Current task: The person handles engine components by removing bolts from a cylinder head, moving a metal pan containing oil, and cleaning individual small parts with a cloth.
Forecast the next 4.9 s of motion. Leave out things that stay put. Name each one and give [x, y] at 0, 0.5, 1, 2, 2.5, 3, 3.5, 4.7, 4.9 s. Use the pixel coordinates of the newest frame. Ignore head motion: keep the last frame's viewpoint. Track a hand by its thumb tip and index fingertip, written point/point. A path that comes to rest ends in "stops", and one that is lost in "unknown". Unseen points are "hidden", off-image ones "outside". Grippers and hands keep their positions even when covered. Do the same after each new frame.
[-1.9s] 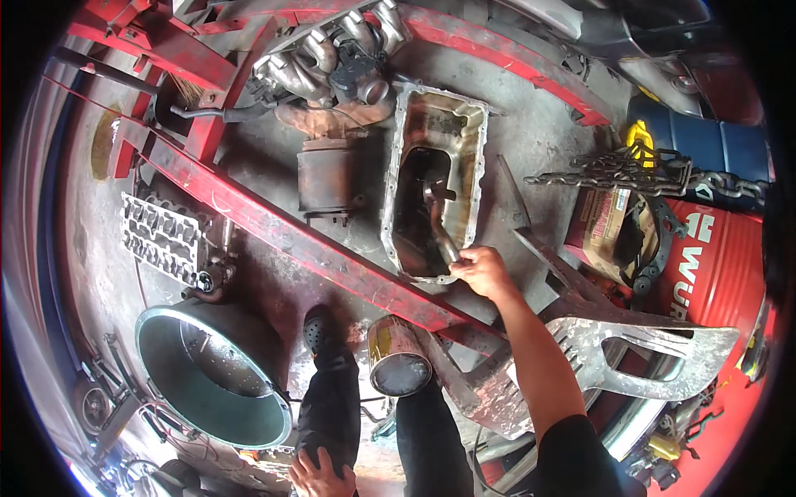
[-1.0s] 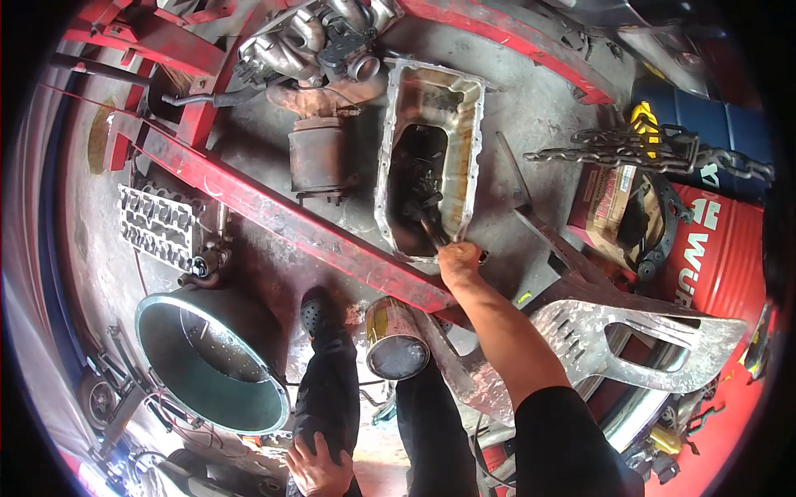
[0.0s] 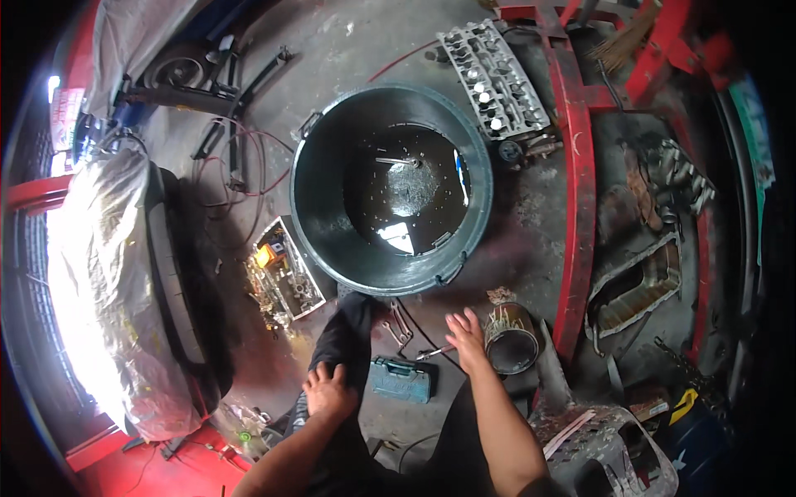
large green plastic tub: [393, 189] [383, 180] [370, 178] [401, 196] [405, 208] [401, 204] [399, 198] [367, 188] [364, 187]
left hand: [355, 390]/[344, 369] [317, 374]/[308, 357] [317, 377]/[308, 360] [312, 378]/[303, 360] stops
right hand: [450, 318]/[464, 311] [413, 271]/[423, 268] [388, 268]/[400, 269] [430, 303]/[435, 296] [442, 319]/[443, 315] [435, 317]/[439, 312] [428, 307]/[432, 304] [386, 274]/[399, 265] [383, 273]/[397, 264]

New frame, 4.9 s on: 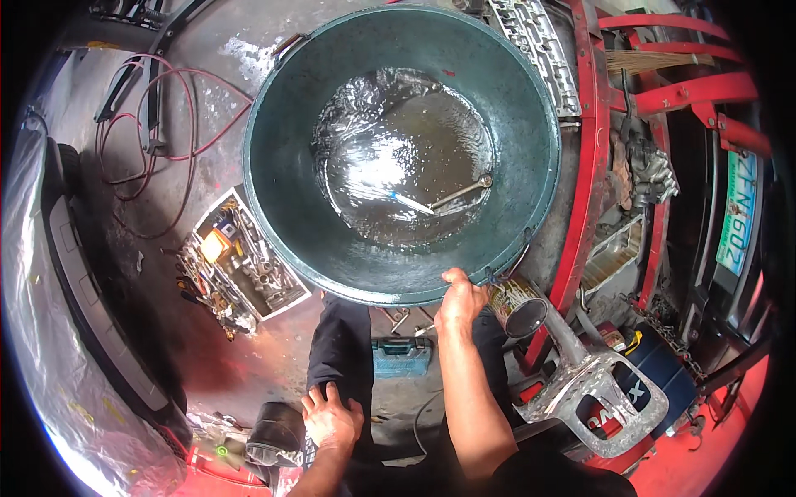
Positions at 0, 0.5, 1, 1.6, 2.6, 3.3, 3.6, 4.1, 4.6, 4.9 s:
large green plastic tub: [402, 155] [414, 159] [406, 165] [407, 162] [406, 170] [429, 179] [429, 184] [450, 161] [530, 144] [496, 142]
metal ratchet wrench: [461, 193] [458, 194] [422, 178] [313, 237] hidden hidden hidden hidden hidden hidden
left hand: [350, 403]/[329, 387] [430, 214]/[429, 210] [428, 200]/[424, 204] [327, 268]/[326, 275] [336, 273]/[329, 267] [346, 292]/[346, 290] [341, 285]/[338, 277] [265, 228]/[270, 218] [256, 353]/[258, 345] [254, 394]/[242, 376]
right hand: [450, 272]/[461, 260] [433, 282]/[437, 284] [434, 283]/[437, 285] [469, 274]/[472, 267] [467, 286]/[466, 280] [467, 292]/[465, 282] [475, 283]/[478, 275] [410, 267]/[411, 263] [345, 194]/[383, 174] [339, 157]/[372, 141]

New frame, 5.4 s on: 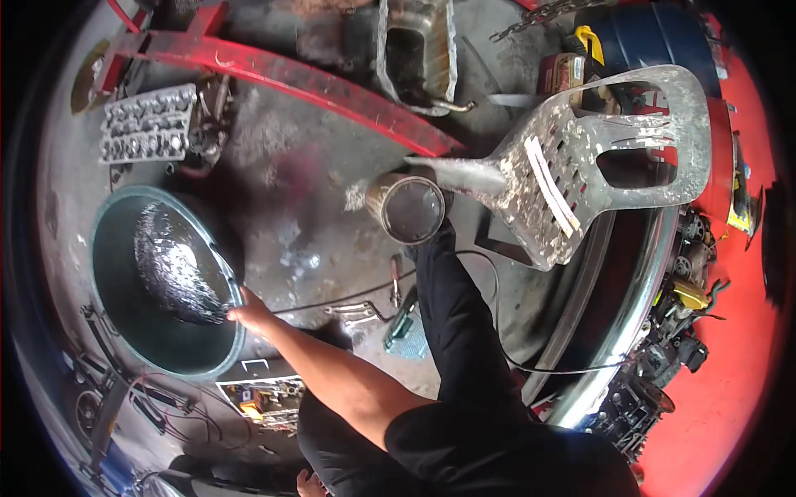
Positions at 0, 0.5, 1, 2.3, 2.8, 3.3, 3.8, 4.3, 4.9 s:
white cloth rag: hidden hidden [649, 349] [653, 342] [680, 373] [666, 360] [652, 363] hidden hidden
left hand: [314, 472]/[313, 468] [247, 441]/[242, 434] [167, 284]/[175, 306] [586, 254]/[572, 244] [618, 328]/[612, 311] [636, 361]/[633, 356] [649, 348]/[645, 348] [663, 367]/[661, 359] [668, 354]/[666, 351]
right hand: [230, 316]/[234, 284] [444, 291]/[456, 267] [550, 284]/[557, 271] [627, 321]/[627, 325] [648, 382]/[651, 377] [644, 362]/[638, 361] [630, 358]/[629, 349] [666, 360]/[663, 353] [686, 342]/[675, 330]

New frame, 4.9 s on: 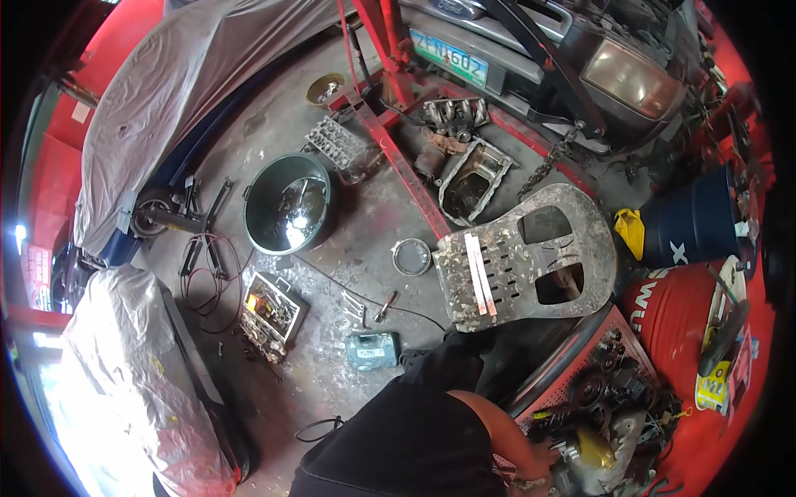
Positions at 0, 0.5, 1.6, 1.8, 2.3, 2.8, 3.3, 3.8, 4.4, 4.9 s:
white cloth rag: hidden hidden [282, 76] [267, 62] [210, 173] [181, 107] [241, 53] [271, 81] [284, 99] [283, 99]
left hand: [529, 485]/[531, 483] [508, 453]/[531, 445] [317, 93]/[321, 91] [292, 83]/[291, 81] [217, 183]/[211, 187] [185, 114]/[183, 111] [237, 65]/[246, 59] [264, 78]/[277, 75] [281, 97]/[288, 97] [280, 96]/[285, 97]
right hand: [553, 475]/[546, 456] [550, 433]/[537, 409] [274, 90]/[306, 69] [263, 82]/[274, 66] [360, 88]/[362, 84] [294, 81]/[302, 82] [268, 94]/[271, 97] [289, 97]/[292, 98] [308, 103]/[311, 104] [318, 107]/[319, 107]

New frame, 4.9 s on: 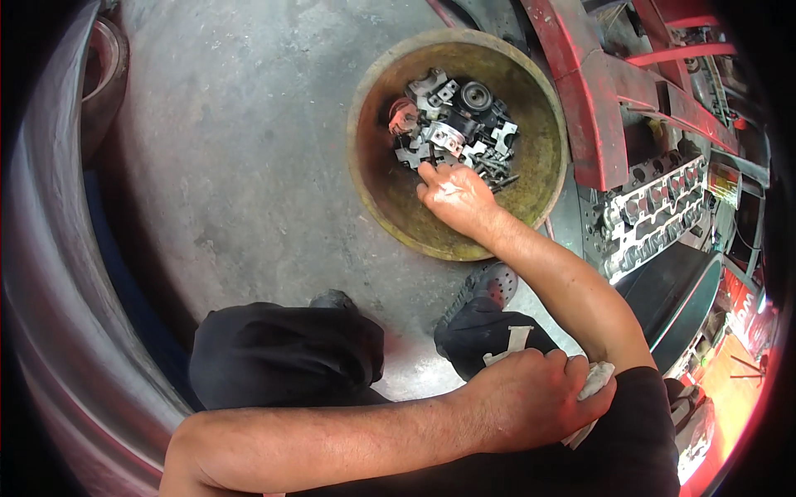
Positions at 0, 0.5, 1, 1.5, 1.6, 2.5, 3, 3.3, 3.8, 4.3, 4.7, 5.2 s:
white cloth rag: [590, 388] [586, 391] [436, 147] [469, 171] [470, 169] [441, 215] [425, 211] [469, 300] [401, 282] [395, 283] [386, 261] [378, 256]
long bolts with metal bracket: hidden [473, 167] [504, 169] [513, 177] [516, 181] [523, 161] [519, 173] [521, 163] [521, 168] [501, 241] [491, 239] [482, 231]
left hand: [559, 407]/[603, 378] [556, 407]/[602, 380] [453, 189]/[453, 164] [488, 194]/[482, 178] [482, 190]/[477, 177] [464, 214]/[452, 204] [443, 229]/[428, 220] [484, 310]/[467, 274] [488, 302]/[467, 299] [494, 276]/[471, 276] [482, 266]/[460, 279] [472, 258]/[452, 268]
right hand: [436, 200]/[431, 193] [504, 164]/[488, 157] [539, 161]/[526, 151] [546, 189]/[526, 164] [534, 193]/[524, 162] [545, 156]/[533, 124] [536, 170]/[534, 147] [544, 163]/[536, 132] [541, 166]/[528, 127] [512, 229]/[494, 200] [499, 223]/[485, 204] [493, 212]/[477, 194]

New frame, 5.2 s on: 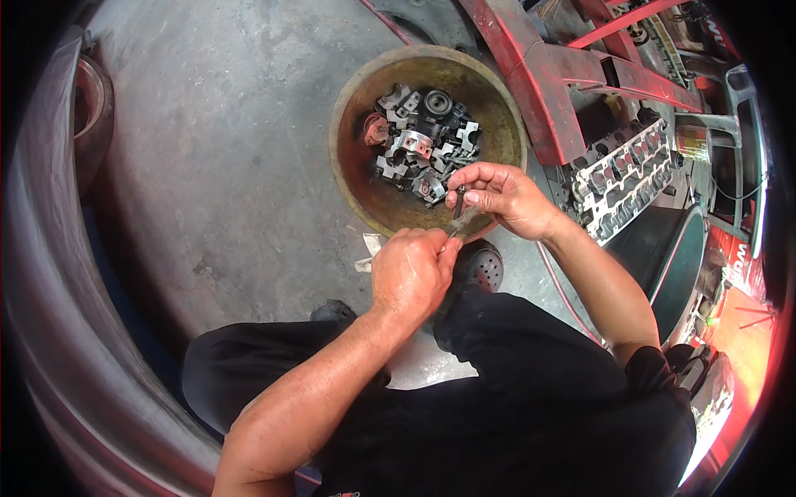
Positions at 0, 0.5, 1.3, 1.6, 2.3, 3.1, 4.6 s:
white cloth rag: [371, 252] [381, 259] [413, 291] [416, 291] [412, 285] [368, 250] [365, 242]
long bolts with metal bracket: [459, 217] [462, 221] [510, 285] [512, 281] [510, 275] [458, 208] [456, 195]
left hand: [455, 243]/[438, 255] [458, 256]/[449, 260] [490, 318]/[483, 310] [488, 315]/[480, 307] [488, 310]/[479, 301] [446, 247]/[436, 245] [440, 223]/[428, 221]
right hand: [466, 199]/[450, 186] [476, 196]/[456, 182] [493, 167]/[481, 149] [502, 165]/[494, 152] [480, 189]/[462, 167] [464, 218]/[442, 195] [464, 210]/[437, 161]

